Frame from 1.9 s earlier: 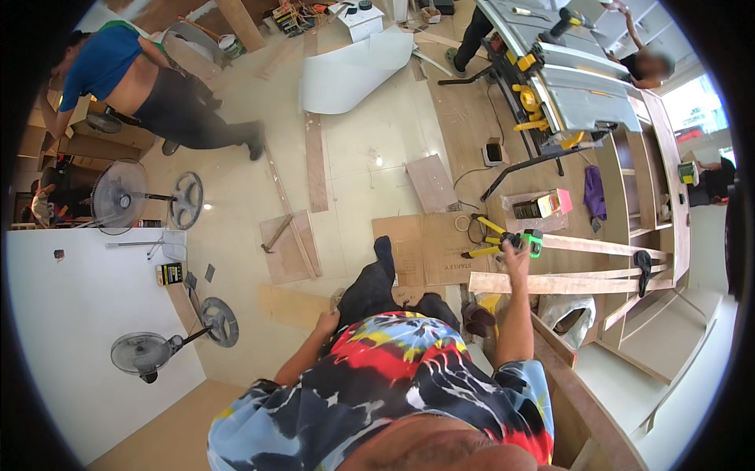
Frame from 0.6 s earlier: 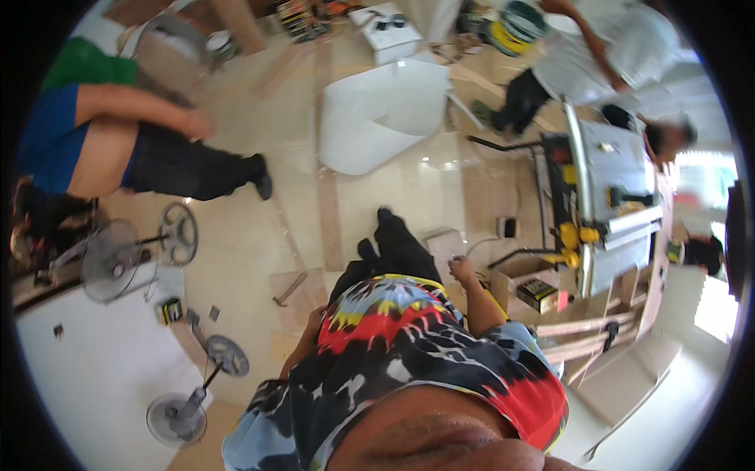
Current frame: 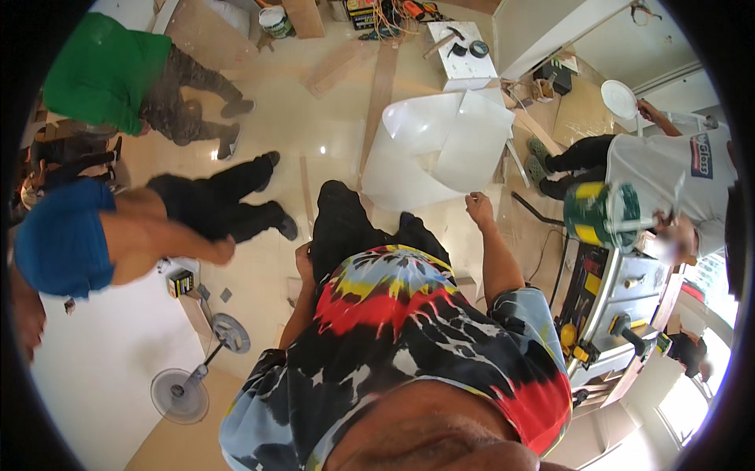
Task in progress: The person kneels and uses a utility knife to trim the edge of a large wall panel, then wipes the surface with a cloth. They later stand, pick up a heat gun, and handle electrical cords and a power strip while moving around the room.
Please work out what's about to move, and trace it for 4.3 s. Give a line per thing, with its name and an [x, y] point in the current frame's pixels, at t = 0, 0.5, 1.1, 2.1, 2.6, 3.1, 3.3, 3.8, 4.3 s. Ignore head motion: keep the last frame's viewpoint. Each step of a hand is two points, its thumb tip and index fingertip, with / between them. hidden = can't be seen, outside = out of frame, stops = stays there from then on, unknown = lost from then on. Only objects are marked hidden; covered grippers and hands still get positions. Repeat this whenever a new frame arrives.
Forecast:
orange heat gun with black cord: [413, 9] [413, 9] [413, 9] [409, 9] outside outside outside [240, 34] [200, 31]
left hand: [311, 251]/[311, 240] [266, 163]/[269, 163] [362, 45]/[360, 49] [441, 38]/[436, 36] [446, 39]/[441, 38] outside outside [262, 23]/[247, 35] [227, 29]/[199, 43]
right hand: [466, 195]/[472, 193] [417, 184]/[420, 191] [412, 106]/[415, 116] [409, 26]/[420, 15] [420, 7]/[427, 10] outside outside [266, 19]/[271, 33] [215, 50]/[223, 66]

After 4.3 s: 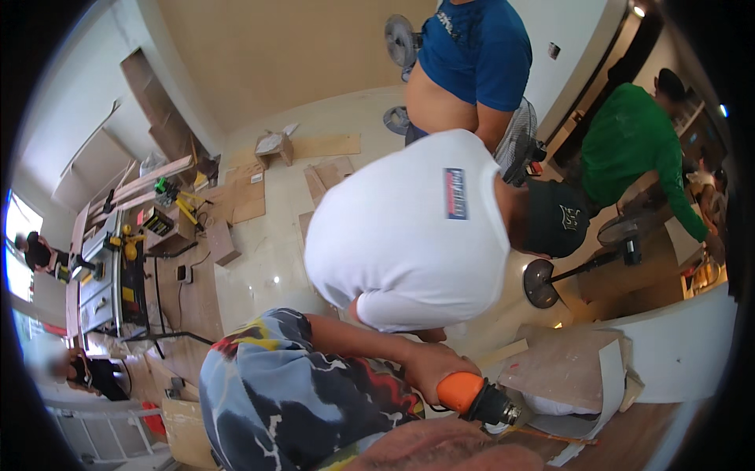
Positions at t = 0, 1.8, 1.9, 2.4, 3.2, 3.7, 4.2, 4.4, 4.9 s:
orange heat gun with black cord: [468, 394] [244, 217] [245, 214] [227, 164] [212, 136] [195, 101] [216, 67] [234, 65] [234, 82]
left hand: [434, 402]/[477, 380] [234, 225]/[250, 219] [237, 215]/[252, 211] [227, 164]/[233, 165] [217, 150]/[212, 135] [187, 108]/[198, 106] [223, 73]/[216, 73] [239, 68]/[235, 71] [235, 81]/[239, 86]
right hand: [463, 377]/[454, 362] [340, 241]/[340, 237] [338, 236]/[338, 233] [300, 160]/[300, 163] [260, 60]/[256, 68] [309, 27]/[314, 33] outside/[334, 2] [315, 19]/[322, 16] [268, 41]/[270, 40]

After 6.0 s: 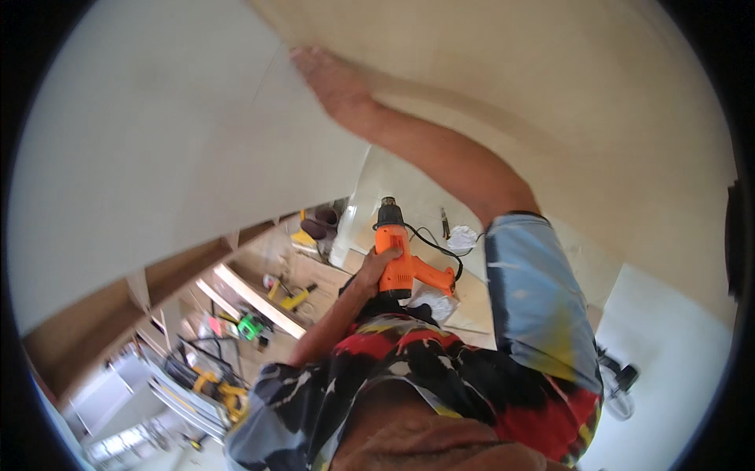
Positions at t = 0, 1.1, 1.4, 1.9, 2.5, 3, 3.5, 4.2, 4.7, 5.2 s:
orange heat gun with black cord: [393, 252] [356, 246] [357, 237] [354, 237] [344, 227] [391, 243] [443, 264] [535, 307] [592, 316] [671, 282]
left hand: [399, 249]/[400, 244] [357, 242]/[364, 241] [361, 234]/[365, 231] [356, 233]/[362, 231] [347, 221]/[352, 218] [394, 230]/[403, 235] [445, 265]/[452, 256] [528, 320]/[542, 294] [585, 327]/[593, 311] [676, 291]/[669, 274]
right hand: [321, 82]/[304, 59] [401, 69]/[411, 80] [316, 63]/[330, 72] [435, 76]/[446, 90] [312, 65]/[321, 75] [438, 190]/[449, 184] [457, 336]/[450, 335] [559, 326]/[553, 323] [557, 366]/[555, 365] [475, 378]/[475, 379]

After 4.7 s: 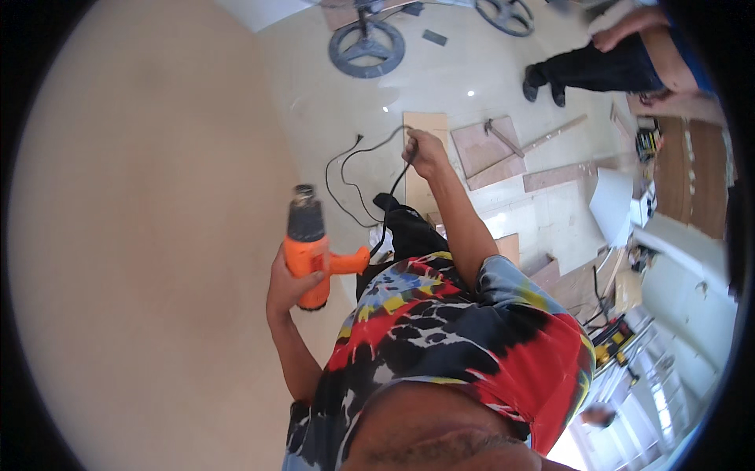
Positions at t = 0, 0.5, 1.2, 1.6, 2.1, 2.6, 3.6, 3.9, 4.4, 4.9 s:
orange heat gun with black cord: [308, 253] [188, 207] [326, 145] [376, 145] [315, 60] [221, 102] [331, 134] [347, 117] [464, 58] [519, 54]
left hand: [320, 272]/[305, 237] [182, 216]/[189, 194] [304, 128]/[350, 125] [373, 117]/[394, 134] [281, 55]/[329, 49] [207, 96]/[222, 88] [329, 117]/[335, 126] [346, 99]/[353, 112] [460, 38]/[468, 56] [519, 38]/[519, 54]
right hand: [406, 134]/[407, 137] [485, 174]/[486, 175] [418, 134]/[402, 134] [403, 146]/[397, 144] [494, 213]/[495, 212] [534, 275]/[532, 269] [507, 173]/[497, 168] [520, 143]/[504, 136] [532, 92]/[524, 88] [538, 72]/[535, 72]

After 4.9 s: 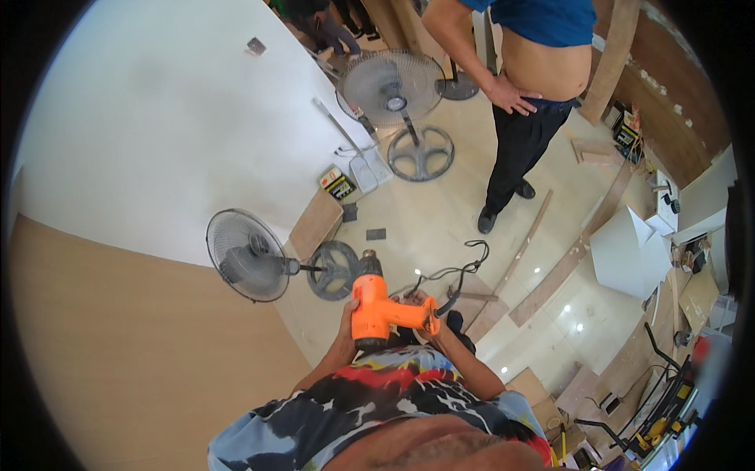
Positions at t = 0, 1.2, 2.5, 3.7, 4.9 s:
orange heat gun with black cord: [372, 306] [382, 309] [350, 336] [343, 362] [351, 352]
left hand: [355, 301]/[382, 293] [376, 302]/[390, 303] [344, 322]/[358, 326] [336, 352]/[349, 354] [349, 348]/[353, 351]
right hand: [408, 298]/[408, 297] [512, 308]/[509, 310] [567, 324]/[560, 332] [475, 318]/[483, 321] [419, 350]/[419, 341]

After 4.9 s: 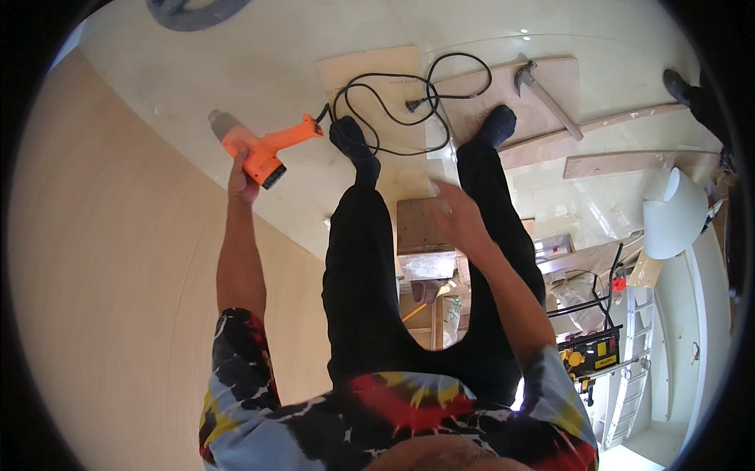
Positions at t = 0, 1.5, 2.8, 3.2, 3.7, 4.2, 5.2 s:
curled white laminate sheet: [675, 213] [675, 213] [675, 213] [675, 213] [675, 213] [675, 213] [672, 243]
left hand: [245, 148]/[252, 140] [670, 260]/[669, 189] unknown
right hand: [431, 209]/[434, 180] [625, 302]/[625, 286] [669, 293]/[663, 286] [688, 264]/[680, 259] [713, 271]/[705, 268] [698, 231]/[687, 235] [670, 272]/[667, 270]

